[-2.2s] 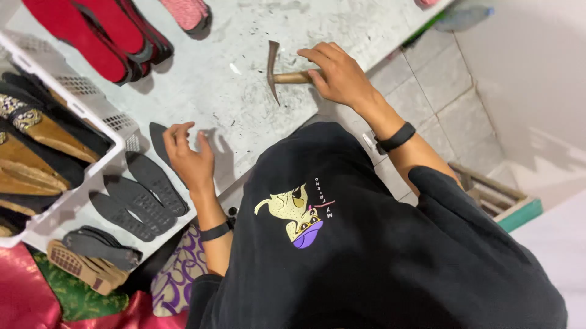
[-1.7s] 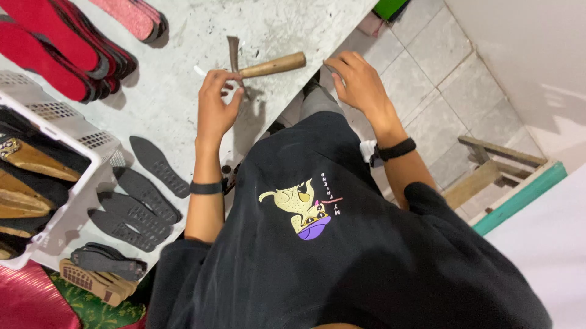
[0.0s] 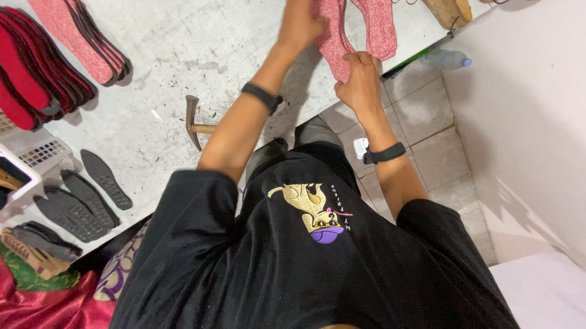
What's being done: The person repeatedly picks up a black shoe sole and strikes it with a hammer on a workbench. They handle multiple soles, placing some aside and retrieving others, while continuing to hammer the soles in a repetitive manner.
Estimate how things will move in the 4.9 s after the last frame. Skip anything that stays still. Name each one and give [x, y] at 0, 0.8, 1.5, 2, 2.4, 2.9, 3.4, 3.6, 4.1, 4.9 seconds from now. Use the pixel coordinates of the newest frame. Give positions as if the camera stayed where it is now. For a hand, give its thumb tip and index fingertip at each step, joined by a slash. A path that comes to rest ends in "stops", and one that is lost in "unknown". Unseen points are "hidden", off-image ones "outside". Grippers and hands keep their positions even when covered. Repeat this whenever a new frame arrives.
black rubber sole with red logo: [90, 197] [90, 197] [90, 197] [90, 197] [90, 197] [90, 197] [153, 169] [157, 170] [208, 158] [225, 123]
pink insole with tan underside: [332, 32] [198, 138] [211, 115] [207, 112] [201, 109] [206, 92] stops
left hand: [322, 30]/[320, 5] [199, 135]/[169, 123] [217, 116]/[186, 104] [214, 117]/[180, 97] [194, 138]/[157, 126] [179, 173]/[150, 177] [173, 182]/[145, 184] [180, 182]/[154, 181] [230, 175]/[205, 149] [249, 139]/[225, 129]
right hand: [342, 82]/[345, 56] [221, 136]/[200, 104] [232, 132]/[220, 109] [237, 129]/[214, 106] [230, 125]/[210, 109] [196, 149]/[181, 139] [154, 142]/[159, 142] [161, 149]/[162, 143] [204, 145]/[213, 138] [241, 135]/[225, 122]

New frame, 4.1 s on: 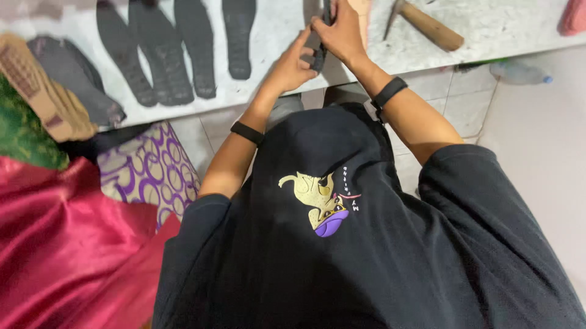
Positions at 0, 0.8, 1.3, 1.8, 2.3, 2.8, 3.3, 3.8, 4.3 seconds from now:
wooden-handled hammer: [417, 18] [417, 18] [417, 18] [416, 7] outside [419, 8] outside outside outside
black rubber sole with red logo: [323, 32] outside outside outside [514, 55] [476, 44] [491, 61] [483, 34] [549, 68]
pink insole with tan underside: [363, 16] [363, 16] outside outside outside [378, 5] [382, 3] outside outside
left hand: [313, 73]/[304, 25] [351, 41]/[334, 15] [367, 33]/[357, 3] outside outside outside outside outside outside
right hand: [313, 18]/[329, 14] [353, 29]/[355, 0] [371, 24]/outside [418, 28]/outside [449, 24]/[456, 21] [411, 30]/[427, 27] [427, 15]/[436, 12] outside outside

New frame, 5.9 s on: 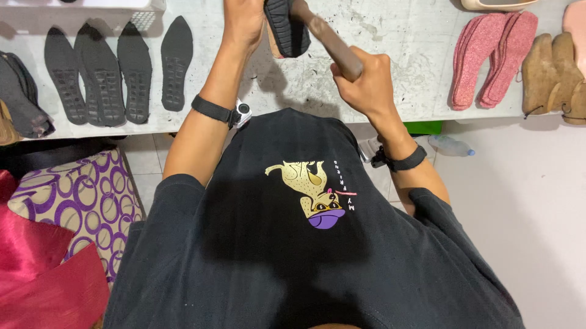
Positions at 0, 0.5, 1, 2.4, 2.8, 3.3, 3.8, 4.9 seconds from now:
wooden-handled hammer: [331, 46] [328, 67] [313, 85] [319, 52] [327, 47] [381, 19] [388, 33] [353, 88]
black rubber sole with red logo: hidden hidden [267, 22] [298, 47] [292, 45] [320, 39] [319, 53] hidden
pink insole with tan underside: hidden hidden [260, 50] [278, 41] [271, 36] [298, 30] [296, 49] hidden
right hand: [334, 68]/[339, 63] [336, 85]/[337, 81] [326, 96]/[334, 96] [322, 74]/[333, 77] [321, 61]/[331, 64] [365, 39]/[374, 38] [381, 57]/[392, 55] [353, 105]/[358, 103]

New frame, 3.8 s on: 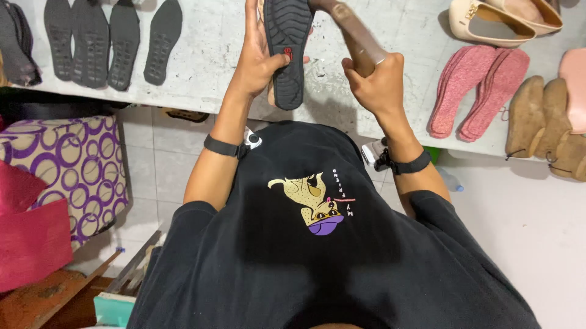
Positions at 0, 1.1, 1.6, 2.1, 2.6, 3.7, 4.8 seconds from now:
wooden-handled hammer: [355, 37] [317, 86] [292, 93] [296, 69] [335, 57] [345, 18] [303, 30]
black rubber sole with red logo: [288, 46] hidden [278, 20] [280, 7] [300, 3] [317, 29] [253, 14]
pink insole with tan underside: [266, 38] hidden [259, 50] [265, 43] [281, 39] [297, 12] [231, 46]
right hand: [347, 59]/[358, 59] [315, 103]/[321, 102] [298, 112]/[301, 114] [303, 93]/[305, 95] [340, 79]/[343, 82] [361, 41]/[365, 38] [298, 53]/[308, 44]

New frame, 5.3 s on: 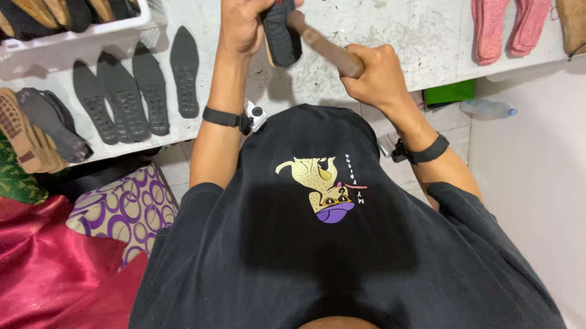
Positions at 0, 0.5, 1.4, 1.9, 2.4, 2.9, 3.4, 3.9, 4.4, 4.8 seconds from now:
wooden-handled hammer: [328, 48] [348, 61] [350, 7] outside outside outside [360, 22] [363, 29] [357, 56] [349, 69]
black rubber sole with red logo: hidden hidden [318, 12] [323, 17] [323, 5] [325, 7] [321, 19] [315, 32] [320, 24] [298, 13]
pink insole with tan underside: hidden hidden outside outside outside outside [309, 55] [304, 67] hidden hidden
right hand: [344, 69]/[348, 66] [372, 73]/[370, 65] [370, 25]/[374, 22] outside [381, 16]/[385, 2] [372, 24]/[374, 17] [381, 41]/[385, 35] [386, 45]/[389, 42] [375, 72]/[378, 62] [365, 91]/[370, 85]

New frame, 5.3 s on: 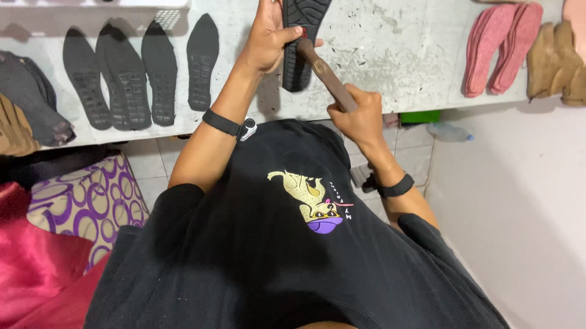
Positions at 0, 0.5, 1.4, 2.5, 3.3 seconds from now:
wooden-handled hammer: [327, 76] [337, 56] [354, 41] [322, 63] [318, 79]
black rubber sole with red logo: [300, 29] [305, 48] [265, 68] [284, 54] [284, 46]
left hand: [298, 32]/outside [304, 49]/outside [266, 68]/[237, 22] [299, 29]/[274, 12] [291, 5]/outside
right hand: [333, 105]/[338, 104] [342, 83]/[347, 80] [345, 45]/[355, 34] [307, 65]/[311, 61] [300, 59]/[289, 68]

